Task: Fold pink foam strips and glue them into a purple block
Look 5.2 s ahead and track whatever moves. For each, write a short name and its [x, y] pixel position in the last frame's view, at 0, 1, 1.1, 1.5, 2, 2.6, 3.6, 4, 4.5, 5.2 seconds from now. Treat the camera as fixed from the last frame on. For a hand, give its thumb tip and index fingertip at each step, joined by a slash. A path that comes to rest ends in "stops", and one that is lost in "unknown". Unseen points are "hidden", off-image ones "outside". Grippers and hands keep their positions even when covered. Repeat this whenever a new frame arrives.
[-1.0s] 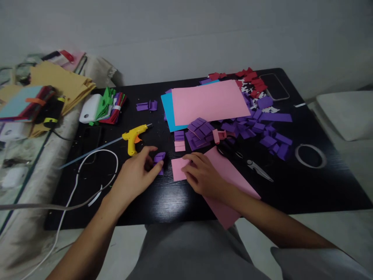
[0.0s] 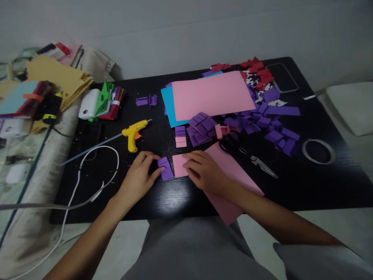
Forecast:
folded purple foam block: [166, 168] [179, 167] stops
small pink rectangle: [181, 165] [188, 162] [189, 162] [189, 164] [188, 163] [188, 163] [188, 162] [188, 163] [187, 163] [185, 164]
left hand: [163, 166]/[161, 159] [178, 167]/[175, 160] [177, 166]/[175, 160] [177, 163]/[178, 157] [179, 173]/[181, 161] [179, 176]/[183, 163] [179, 176]/[184, 166] [180, 176]/[182, 168] stops
right hand: [187, 168]/[183, 170] [187, 168]/[185, 172] [187, 168]/[184, 171] [187, 168]/[185, 171] [187, 167]/[184, 170] [188, 166]/[184, 170] [188, 167]/[185, 170] [187, 167]/[185, 170] [187, 169]/[182, 165] [187, 169]/[181, 161]

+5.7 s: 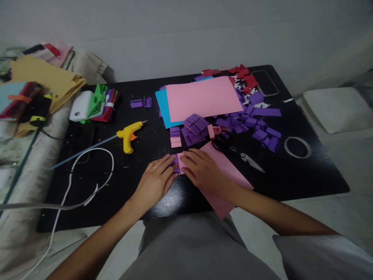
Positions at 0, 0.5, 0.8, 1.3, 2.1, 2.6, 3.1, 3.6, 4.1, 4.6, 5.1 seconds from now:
yellow hot glue gun: [128, 135] [128, 135] [128, 135] [128, 135] [128, 135] [128, 135] [128, 135] [128, 134] [129, 133] [122, 129] [125, 144]
large pink sheet: [203, 98] [203, 98] [203, 98] [203, 98] [203, 98] [203, 98] [203, 97] [210, 93] [203, 96] stops
blue sheet: [163, 108] [163, 108] [163, 108] [163, 108] [163, 108] [163, 108] [161, 98] [162, 85] [164, 107] stops
left hand: [176, 174]/[177, 167] [176, 174]/[178, 168] [176, 174]/[178, 168] [175, 174]/[177, 168] [172, 173]/[174, 170] [171, 172]/[175, 170] [132, 150]/[136, 148] [126, 147]/[122, 148] [131, 144]/[127, 148] [117, 143]/[115, 142] [130, 150]/[134, 153]
right hand: [183, 167]/[179, 159] [185, 172]/[178, 171] [186, 172]/[179, 172] [182, 171]/[180, 171] [177, 169]/[177, 169] [176, 149]/[177, 152] [172, 118]/[167, 108] [188, 97]/[176, 97] [174, 135]/[174, 130] [171, 139]/[172, 134] [171, 171]/[172, 163]

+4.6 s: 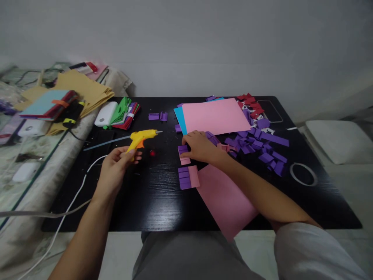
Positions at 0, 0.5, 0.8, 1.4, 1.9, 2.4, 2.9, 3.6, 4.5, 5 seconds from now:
folded purple foam block: [184, 178] [182, 176] [181, 176] [178, 185] [180, 187] [179, 187] [182, 186] stops
small pink rectangle: [194, 177] [192, 172] [191, 169] [185, 174] stops
yellow hot glue gun: [141, 138] [144, 152] [146, 156] [150, 169] [153, 173] [153, 174] [153, 173] [152, 169] [174, 168] [174, 167]
trimmed pink sheet: [226, 198] [227, 192] stops
left hand: [136, 150]/[133, 148] [149, 158]/[150, 161] [153, 162]/[151, 170] [155, 174]/[153, 179] [157, 178]/[152, 182] [157, 179]/[151, 184] [158, 177]/[146, 187] [157, 173]/[144, 184] [178, 173]/[165, 180] [179, 172]/[167, 179]
right hand: [182, 151]/[184, 147] [180, 183]/[181, 175] [176, 200]/[180, 183] [175, 195]/[175, 185] [179, 195]/[177, 185] [180, 196]/[177, 180] [182, 196]/[178, 180] [182, 197]/[180, 182] [184, 201]/[181, 184] [185, 203]/[181, 185]

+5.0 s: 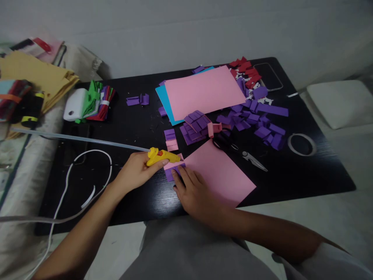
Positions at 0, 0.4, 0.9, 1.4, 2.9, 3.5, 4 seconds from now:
folded pink and purple foam block: [171, 140] [171, 140] [171, 140] [171, 140] [173, 159] [174, 161] [176, 162]
yellow hot glue gun: [160, 156] [158, 153] [150, 150] [129, 134] [131, 138] stops
left hand: [166, 161]/[155, 169] [165, 157]/[154, 165] [155, 154]/[146, 155] [133, 138]/[122, 150] [173, 164]/[176, 152] [173, 167]/[178, 160] [174, 168]/[179, 161]

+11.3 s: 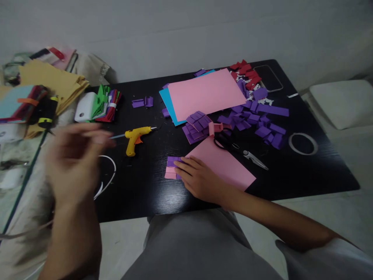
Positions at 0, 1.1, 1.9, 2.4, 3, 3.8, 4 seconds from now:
folded purple foam block: [174, 161] [178, 163] [175, 147] [178, 149] [173, 154] stops
folded pink and purple foam block: [175, 173] [175, 176] [172, 160] [170, 144] [173, 144] stops
right hand: [182, 180]/[174, 171] [178, 168]/[178, 161] [172, 154]/[175, 150] [176, 146]/[179, 143] [172, 148]/[176, 146] [175, 144]/[180, 144] [175, 144]/[179, 143]

